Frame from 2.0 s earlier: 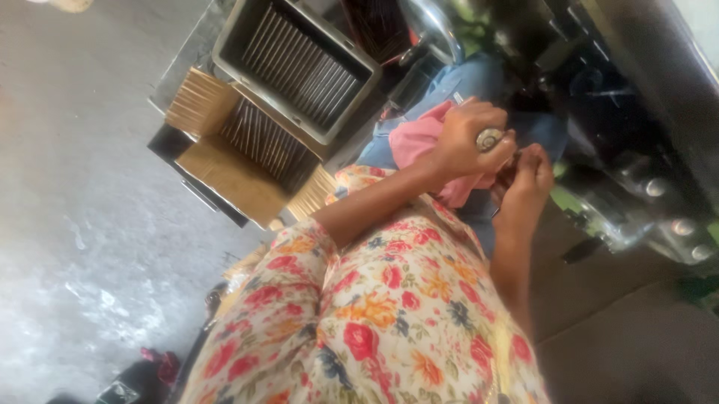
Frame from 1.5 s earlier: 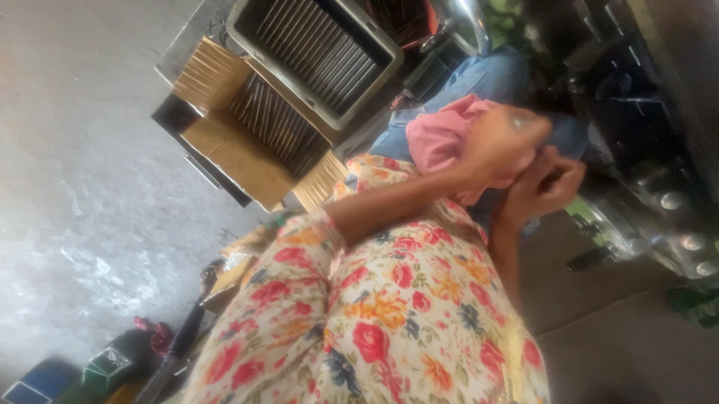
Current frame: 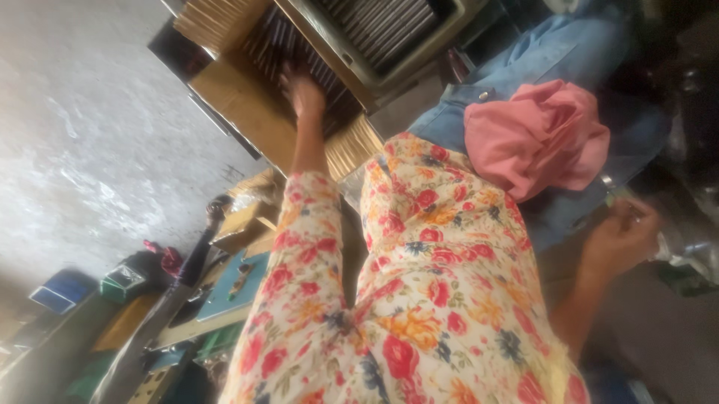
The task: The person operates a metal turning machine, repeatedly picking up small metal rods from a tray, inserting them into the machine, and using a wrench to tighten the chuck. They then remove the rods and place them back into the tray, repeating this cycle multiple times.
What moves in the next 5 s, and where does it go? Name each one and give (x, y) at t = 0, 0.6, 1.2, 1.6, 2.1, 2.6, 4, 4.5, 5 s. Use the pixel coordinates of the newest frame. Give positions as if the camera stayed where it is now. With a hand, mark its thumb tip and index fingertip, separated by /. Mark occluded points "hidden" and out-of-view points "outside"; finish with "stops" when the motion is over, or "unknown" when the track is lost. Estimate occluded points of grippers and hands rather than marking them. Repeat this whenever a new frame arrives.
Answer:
steel rod: hidden hidden (600, 61) (601, 166) (526, 95) (554, 85) (523, 78) (492, 114) (518, 112)
small metal clamp collar: (607, 181) (582, 190) (635, 126) (586, 154) (558, 120) (578, 86) (556, 75) (553, 100) (560, 101)
small metal wrench: (618, 196) (592, 204) (648, 152) (603, 145) (559, 137) hidden hidden (560, 123) (600, 151)
left hand: (306, 72)/(291, 40) (310, 45)/(291, 19) (571, 84)/(586, 48) (554, 192)/(581, 222) (548, 90)/(546, 89) (577, 94)/(600, 79) (552, 85)/(552, 73) (548, 121)/(552, 116) (552, 116)/(550, 116)
right hand: (619, 203)/(623, 207) (596, 208)/(603, 215) (649, 164)/(654, 163) (573, 154)/(591, 146) (546, 137)/(569, 128) (591, 121)/(580, 112) (564, 129)/(581, 113) (551, 146)/(564, 127) (606, 166)/(617, 154)

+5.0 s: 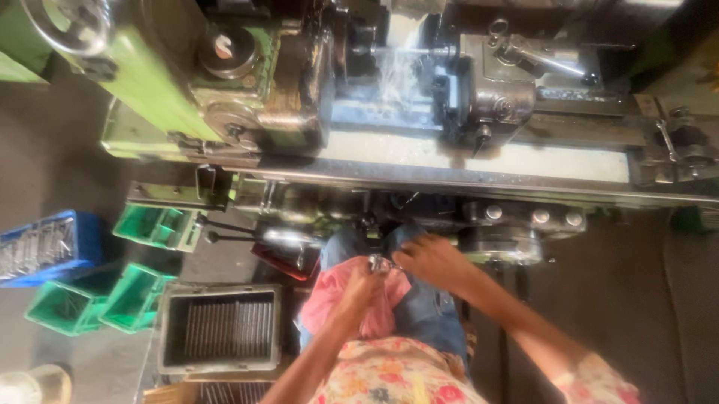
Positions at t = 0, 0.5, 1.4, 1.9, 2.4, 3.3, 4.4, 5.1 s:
steel rod: (368, 290) (374, 263) (419, 101) (413, 74) (406, 80) (405, 60) (402, 54) (402, 54)
steel rod: (407, 52) (407, 52) (407, 52) (407, 52) (402, 83) (401, 65) (371, 90) (308, 263)
small metal clamp collar: (377, 265) (371, 242) (406, 70) (385, 65) (385, 66) (379, 58) (374, 53) (374, 53)
small metal clamp collar: (374, 52) (374, 52) (374, 52) (374, 52) (374, 75) (368, 75) (364, 88) (310, 259)
small metal wrench: (395, 266) (400, 250) hidden hidden hidden hidden hidden hidden
chrome tailstock lever with black knob: (558, 65) (558, 65) (555, 66) (554, 80) (544, 84) (557, 83) (557, 69) (557, 69)
left hand: (385, 273)/(384, 274) (386, 243)/(385, 252) (418, 61)/(421, 70) (402, 49)/(398, 45) (402, 73)/(401, 61) (401, 58)/(389, 53) (377, 78)/(381, 77) (329, 261)/(323, 259)
right hand: (409, 267)/(402, 259) (411, 246)/(416, 240) (573, 87)/(576, 98) (569, 98)/(582, 96) (567, 109)/(577, 107) (579, 105)/(588, 103) (539, 221)/(537, 220) (411, 258)/(408, 259)

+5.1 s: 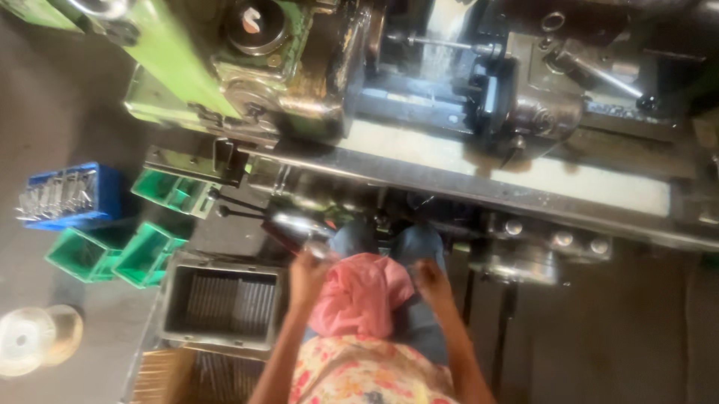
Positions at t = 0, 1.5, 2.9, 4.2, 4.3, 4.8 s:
steel rod: (313, 254) (350, 307) hidden hidden hidden hidden
steel rod: hidden hidden hidden (294, 278) (307, 283) (377, 307)
small metal clamp collar: (317, 249) (346, 278) (435, 278) (383, 276) (373, 254) (383, 277)
small metal wrench: hidden (367, 273) (472, 272) (423, 265) (415, 244) hidden
left hand: (335, 253)/(330, 250) (340, 260)/(356, 275) (249, 370)/(239, 360) (292, 282)/(292, 271) (340, 253)/(337, 239) (377, 260)/(385, 272)
right hand: (419, 260)/(416, 260) (360, 277)/(361, 271) (466, 273)/(478, 273) (418, 263)/(425, 262) (413, 244)/(421, 241) (390, 273)/(393, 265)

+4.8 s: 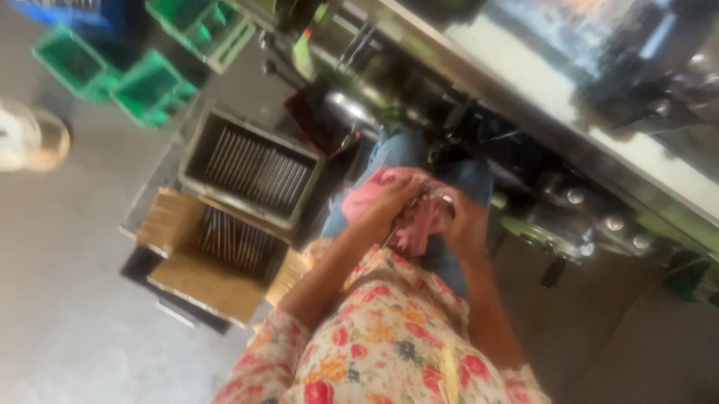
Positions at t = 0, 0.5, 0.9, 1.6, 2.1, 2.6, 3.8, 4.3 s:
steel rod: (400, 224) (408, 209) (416, 195) (383, 219) (376, 218) (380, 209) (415, 211) (410, 194)
small metal clamp collar: (443, 199) (437, 208) (421, 184) (404, 187) (396, 189) (397, 180) (441, 177) (422, 159)
small metal wrench: hidden hidden hidden (420, 199) (413, 201) (420, 195) (466, 194) hidden
left hand: (417, 180)/(419, 194) (427, 229)/(448, 209) (429, 201)/(432, 189) (409, 194)/(403, 201) (401, 199)/(398, 203) (407, 189)/(397, 193) (447, 184)/(436, 194) (423, 170)/(429, 163)
right hand: (436, 198)/(442, 190) (436, 211)/(437, 225) (438, 203)/(435, 211) (421, 212)/(422, 202) (418, 209)/(415, 196) (423, 202)/(423, 190) (463, 198)/(483, 204) outside/(696, 170)

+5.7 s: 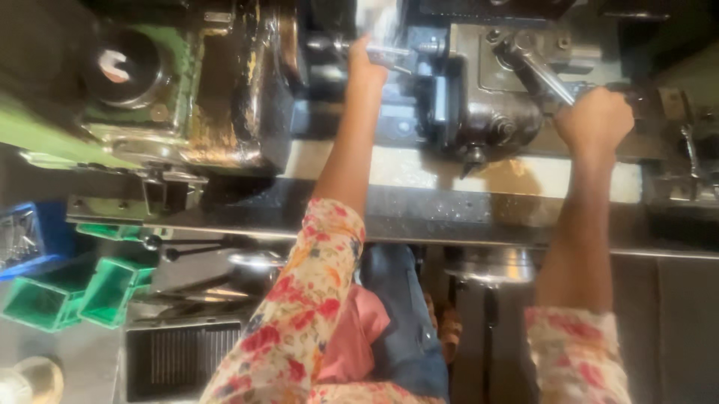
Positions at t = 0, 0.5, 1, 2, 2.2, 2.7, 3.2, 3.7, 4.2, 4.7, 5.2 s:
steel rod: (380, 48) (385, 84) (386, 79) (382, 69) (381, 64) (376, 57) (378, 53) (377, 54) (306, 197) (238, 333) (333, 296)
steel rod: (388, 65) (391, 80) (393, 73) (390, 64) (386, 56) (382, 49) (386, 46) (385, 46) (376, 42) stops
small metal clamp collar: (340, 45) (351, 78) (352, 80) (348, 74) (344, 72) (343, 73) (344, 71) (344, 72) (290, 21) (240, 325) (336, 285)
small metal clamp collar: hidden (364, 67) (365, 61) (362, 51) (356, 45) (348, 44) (349, 45) (348, 46) (345, 41) (342, 35) (342, 35)
chrome tailstock lever with black knob: (548, 79) (570, 67) (573, 66) (575, 64) (576, 64) (577, 65) (558, 77) (577, 71) (569, 73) stops
left hand: (368, 19)/(373, 24) (368, 54)/(375, 60) (363, 49)/(365, 51) (357, 41)/(368, 45) (353, 37)/(366, 39) (382, 43)/(358, 26) (385, 32)/(364, 23) (384, 37)/(352, 29) (315, 19)/(305, 31) (256, 309)/(257, 319) (360, 276)/(345, 288)
right hand: (577, 109)/(589, 107) (592, 90)/(611, 93) (599, 86)/(613, 87) (604, 84)/(613, 79) (605, 83)/(615, 74) (612, 86)/(618, 82) (587, 114)/(598, 111) (607, 92)/(619, 85) (407, 279)/(407, 265) (445, 219)/(453, 214) (380, 271)/(369, 281)

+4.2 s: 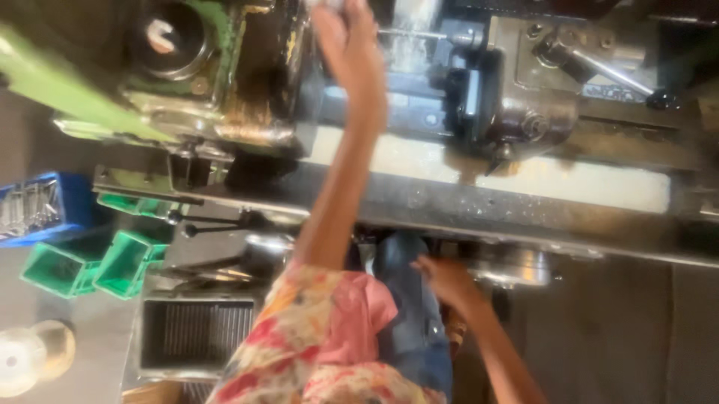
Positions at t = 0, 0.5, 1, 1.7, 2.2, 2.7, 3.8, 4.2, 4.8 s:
steel rod: (329, 180) (253, 308) (350, 275) (350, 304) (338, 292) (309, 302) hidden hidden hidden
small metal clamp collar: (327, 4) (252, 304) (350, 272) (350, 301) (373, 297) (394, 266) (442, 275) (438, 281) (411, 289)
small metal wrench: hidden hidden hidden hidden hidden (414, 272) (456, 278) (452, 284) (424, 293)
left hand: (353, 4)/(341, 16) (269, 290)/(269, 300) (374, 265)/(358, 276) (368, 296)/(350, 294) (354, 278)/(355, 283) (326, 298)/(314, 287) (269, 377)/(258, 378) (292, 366)/(282, 363) (226, 375)/(232, 377)
right hand: (418, 273)/(420, 259) (460, 217)/(469, 212) (393, 262)/(382, 271) (390, 279)/(382, 294) (355, 285)/(370, 292) (410, 275)/(420, 271) (459, 282)/(462, 277) (452, 287)/(459, 284) (420, 294)/(423, 287)

